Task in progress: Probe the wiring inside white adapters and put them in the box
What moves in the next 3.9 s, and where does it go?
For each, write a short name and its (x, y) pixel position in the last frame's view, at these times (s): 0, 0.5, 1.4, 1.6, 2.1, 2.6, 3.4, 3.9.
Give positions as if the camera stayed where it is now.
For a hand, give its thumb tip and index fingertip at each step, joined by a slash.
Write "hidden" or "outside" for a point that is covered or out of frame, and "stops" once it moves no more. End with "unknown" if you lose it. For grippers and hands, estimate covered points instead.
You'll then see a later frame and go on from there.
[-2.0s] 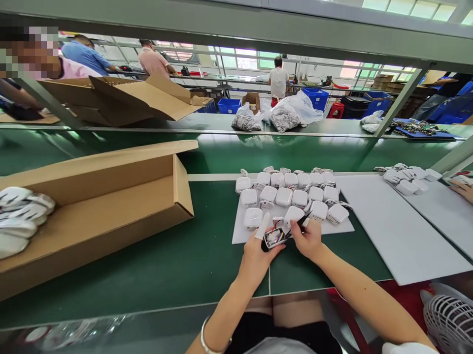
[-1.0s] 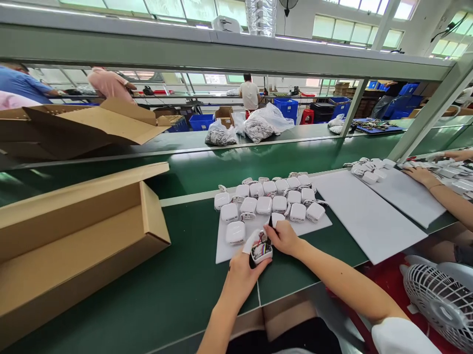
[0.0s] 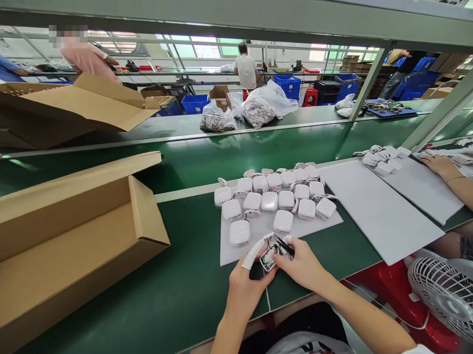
black tweezers: (284, 246) (285, 238) (286, 217) (289, 223) (288, 213) (292, 214) (287, 224) (290, 230)
left hand: (271, 264)/(263, 244) (270, 264)/(265, 247) (273, 268)/(280, 254) (273, 262)/(274, 252) (283, 291)/(280, 274) (298, 321)/(304, 302) (273, 272)/(277, 254) (275, 267)/(274, 253)
right hand: (273, 255)/(279, 255) (272, 244)/(273, 245) (283, 215)/(281, 226) (284, 222)/(286, 235) (284, 212)/(289, 228) (289, 209)/(289, 220) (282, 223)/(284, 235) (281, 233)/(278, 240)

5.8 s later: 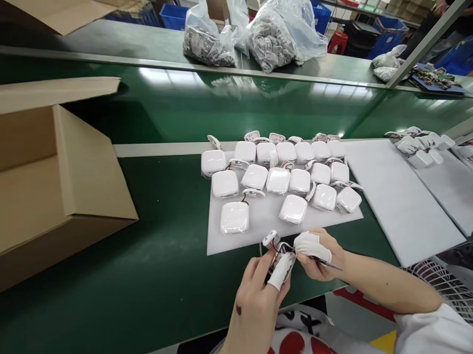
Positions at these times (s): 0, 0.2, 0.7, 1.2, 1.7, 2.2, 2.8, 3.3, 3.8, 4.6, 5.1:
black tweezers: (318, 260) (330, 263) (297, 252) (315, 244) (329, 251) (299, 241) (312, 232) (315, 238) (317, 255) (316, 260) (310, 262)
left hand: (283, 269)/(289, 258) (282, 268)/(289, 259) (283, 270)/(288, 260) (281, 269)/(288, 257) (278, 269)/(289, 258) (279, 271)/(287, 259) (281, 270)/(286, 261) (281, 269)/(286, 258) (280, 272)/(285, 264) (280, 270)/(283, 271) (281, 270)/(283, 268)
right hand: (301, 257)/(293, 258) (310, 263)/(302, 266) (288, 252)/(287, 254) (302, 250)/(295, 255) (308, 251)/(299, 258) (292, 241)/(293, 255) (294, 226)/(305, 247) (300, 237)/(295, 244) (295, 260)/(293, 258) (297, 265)/(292, 261) (293, 263)/(288, 261)

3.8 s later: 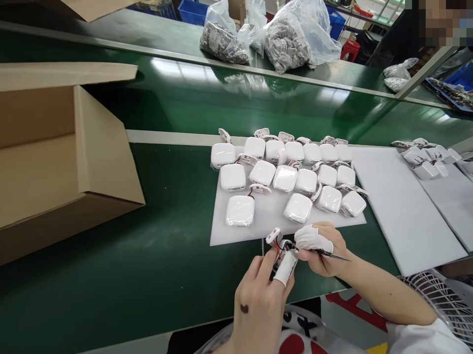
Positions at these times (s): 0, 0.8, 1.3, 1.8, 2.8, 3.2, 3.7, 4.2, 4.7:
black tweezers: (324, 253) (322, 258) (316, 260) (330, 251) (312, 227) (319, 231) (298, 242) (327, 236) (317, 245)
left hand: (282, 268)/(286, 262) (282, 267)/(284, 268) (283, 267)/(284, 265) (285, 268)/(286, 258) (282, 271)/(291, 256) (283, 269)/(295, 255) (283, 269)/(291, 261) stops
right hand: (301, 255)/(298, 255) (303, 261)/(297, 258) (298, 259)/(293, 257) (314, 251)/(305, 260) (308, 226)/(313, 246) (314, 234)/(306, 246) (292, 243)/(299, 256) (310, 230)/(327, 260) (299, 237)/(307, 261)

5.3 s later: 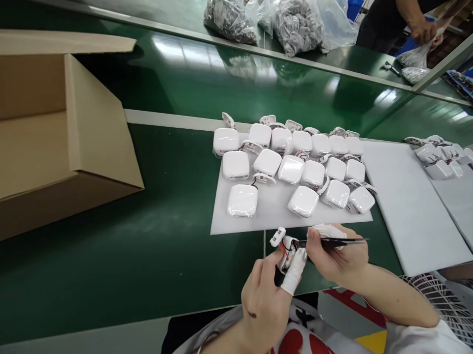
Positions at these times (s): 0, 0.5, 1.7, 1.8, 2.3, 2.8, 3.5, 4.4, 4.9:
black tweezers: (333, 242) (319, 242) (340, 246) (336, 241) (333, 242) (303, 235) (320, 236) (312, 230) (320, 227)
left hand: (287, 264)/(295, 254) (288, 263)/(289, 258) (288, 264)/(291, 253) (287, 264)/(291, 254) (288, 263)/(291, 254) (289, 262)/(292, 252) (286, 263)/(293, 253) (286, 262)/(278, 253) (286, 264)/(294, 254)
right hand: (311, 227)/(317, 254) (302, 230)/(311, 257) (314, 252)/(307, 248) (313, 250)/(308, 247) (310, 243)/(303, 246) (297, 234)/(302, 252) (310, 244)/(302, 245) (302, 233)/(313, 253) (311, 231)/(318, 242)

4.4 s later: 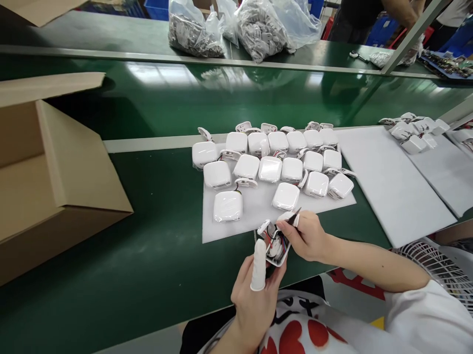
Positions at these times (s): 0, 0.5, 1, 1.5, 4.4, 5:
black tweezers: (290, 220) (295, 216) (299, 212) (290, 219) (318, 207) (278, 204)
white adapter with exposed wires: (274, 247) (277, 244) (277, 246) (276, 244) outside outside
white adapter with exposed wires: (228, 206) (228, 206) (228, 206) (228, 206) (228, 206) (235, 215)
left hand: (277, 255)/(258, 246) (278, 257)/(281, 246) (278, 257)/(281, 247) (279, 256)/(281, 247) outside (241, 223)/(234, 209)
right hand: (280, 224)/(295, 241) (285, 221)/(296, 230) (288, 217)/(300, 237) (285, 220)/(297, 237) (313, 179)/(312, 187) (269, 199)/(284, 208)

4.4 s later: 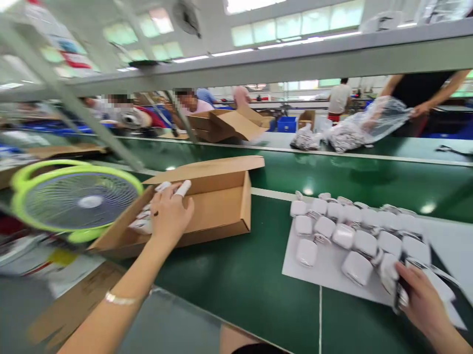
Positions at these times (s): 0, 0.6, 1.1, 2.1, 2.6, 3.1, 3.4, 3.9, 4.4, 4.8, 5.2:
black tweezers: (398, 293) (354, 267) (367, 287) (355, 290) (348, 286) (344, 282) (345, 284) (358, 280) (363, 283) (374, 316) (355, 302)
white adapter with exposed wires: (307, 252) (310, 263) (328, 309) (328, 310) (327, 309) (327, 309) (327, 310) (328, 314) (327, 312) (331, 313) (331, 313)
left hand: (193, 200)/(190, 191) (314, 272)/(310, 257) (339, 324)/(322, 280) (332, 323)/(324, 298) (333, 326)/(326, 301) (332, 330)/(327, 307) (331, 326)/(327, 305) (332, 325)/(331, 308) (333, 323)/(333, 313) (334, 323)/(344, 308) (337, 327)/(343, 308)
right hand: (392, 259)/(389, 269) (349, 259)/(358, 275) (356, 274)/(360, 294) (341, 293)/(355, 308) (330, 301)/(331, 299) (336, 302)/(330, 292) (331, 307)/(327, 292) (357, 267)/(346, 285) (354, 287)/(354, 277) (359, 312)/(352, 311) (351, 304)/(350, 320)

